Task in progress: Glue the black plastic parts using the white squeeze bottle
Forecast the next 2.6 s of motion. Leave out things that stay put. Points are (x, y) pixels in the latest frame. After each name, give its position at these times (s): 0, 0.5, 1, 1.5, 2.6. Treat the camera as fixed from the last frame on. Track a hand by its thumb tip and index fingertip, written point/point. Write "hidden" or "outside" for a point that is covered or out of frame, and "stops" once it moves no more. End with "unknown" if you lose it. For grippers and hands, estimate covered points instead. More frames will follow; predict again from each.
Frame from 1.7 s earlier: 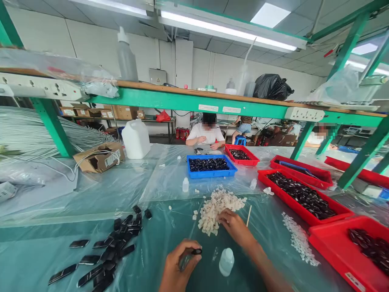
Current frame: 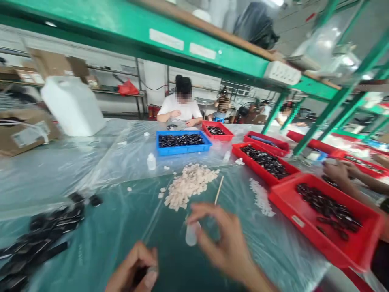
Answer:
right hand: (203, 220)/(197, 210) (254, 198)/(256, 198) (254, 197)/(257, 198) (260, 201)/(263, 204) (202, 291)/(197, 291)

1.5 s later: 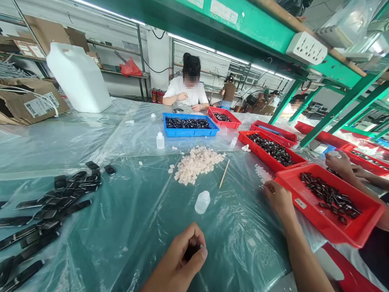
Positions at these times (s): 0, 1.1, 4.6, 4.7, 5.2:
left hand: (211, 243)/(202, 256) (209, 241)/(200, 253) (186, 220)/(173, 235) (165, 198)/(155, 214) (87, 200)/(82, 202)
right hand: (262, 183)/(265, 186) (211, 246)/(208, 244) (241, 180)/(238, 180) (231, 178)/(224, 177) (220, 196)/(210, 189)

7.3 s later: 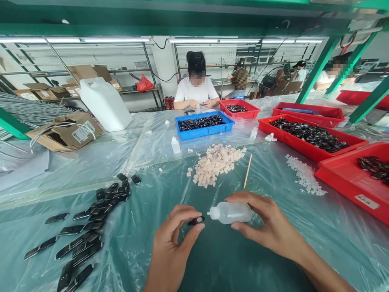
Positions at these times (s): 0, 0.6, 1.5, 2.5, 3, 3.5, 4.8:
white squeeze bottle: (232, 213) (234, 219) (235, 221) (239, 223) (243, 216) (243, 215) (243, 224)
black plastic shell: (196, 221) (196, 226) (200, 227) (201, 229) (190, 223) (203, 224) (206, 228)
left hand: (199, 220)/(202, 217) (199, 225)/(206, 223) (200, 226)/(207, 226) (202, 228)/(209, 226) (196, 217)/(198, 216) (206, 222)/(211, 218) (208, 229)/(213, 227)
right hand: (233, 222)/(227, 205) (233, 230)/(230, 208) (235, 232)/(230, 212) (241, 231)/(235, 218) (244, 226)/(242, 207) (242, 225)/(240, 205) (244, 231)/(235, 217)

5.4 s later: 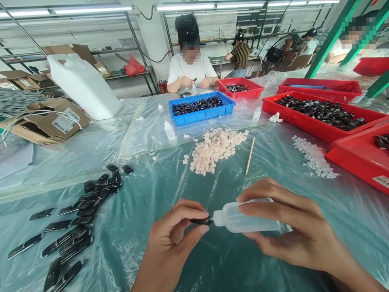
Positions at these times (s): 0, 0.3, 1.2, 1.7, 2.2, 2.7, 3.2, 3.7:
white squeeze bottle: (248, 217) (255, 186) (228, 203) stops
black plastic shell: (201, 221) (203, 215) (198, 212) (205, 224) (216, 252) (215, 259) (219, 267) (224, 275)
small white plastic insert: hidden hidden hidden hidden (236, 260) (228, 254) (232, 265) (236, 278)
left hand: (205, 220)/(210, 219) (205, 217)/(208, 216) (201, 212)/(204, 214) (208, 222)/(215, 226) (226, 253)/(228, 262) (227, 257)/(226, 272) unknown
right hand: (250, 221)/(240, 213) (252, 197)/(261, 178) (219, 161)/(219, 159) (226, 163)/(225, 162) (252, 270)/(247, 275) (235, 265)/(228, 275) (317, 171)/(316, 174) (309, 187)/(307, 194)

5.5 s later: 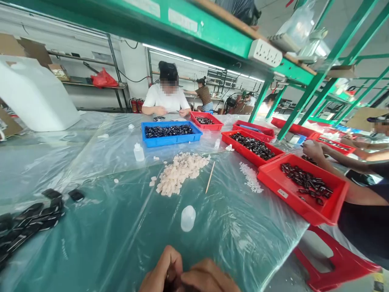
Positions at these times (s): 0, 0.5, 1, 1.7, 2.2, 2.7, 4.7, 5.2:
black plastic shell: (76, 195) (76, 195) (76, 195) (76, 195) (96, 204) (117, 211) (156, 214) (138, 213)

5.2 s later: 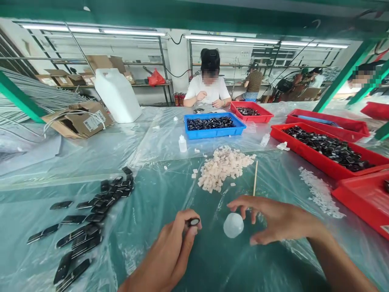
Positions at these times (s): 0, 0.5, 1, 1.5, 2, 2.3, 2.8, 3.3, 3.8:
white squeeze bottle: (233, 225) (226, 223) (221, 223) (231, 230) (233, 231) (235, 233) (240, 243) (234, 214) (233, 215)
black plastic shell: (193, 221) (193, 228) (187, 224) (194, 229) (195, 230) (196, 231) (198, 233) (196, 226) (193, 218)
left hand: (193, 227)/(198, 227) (195, 231)/(200, 231) (187, 227)/(197, 221) (191, 232)/(201, 221) (191, 234)/(202, 221) (192, 236)/(203, 222) (192, 237)/(202, 225) unknown
right hand: (245, 235)/(227, 206) (223, 242)/(216, 216) (223, 233)/(219, 214) (230, 241)/(226, 216) (230, 242)/(226, 219) (233, 244)/(227, 217) (242, 246)/(231, 225) (233, 220)/(226, 203) (231, 220)/(225, 204)

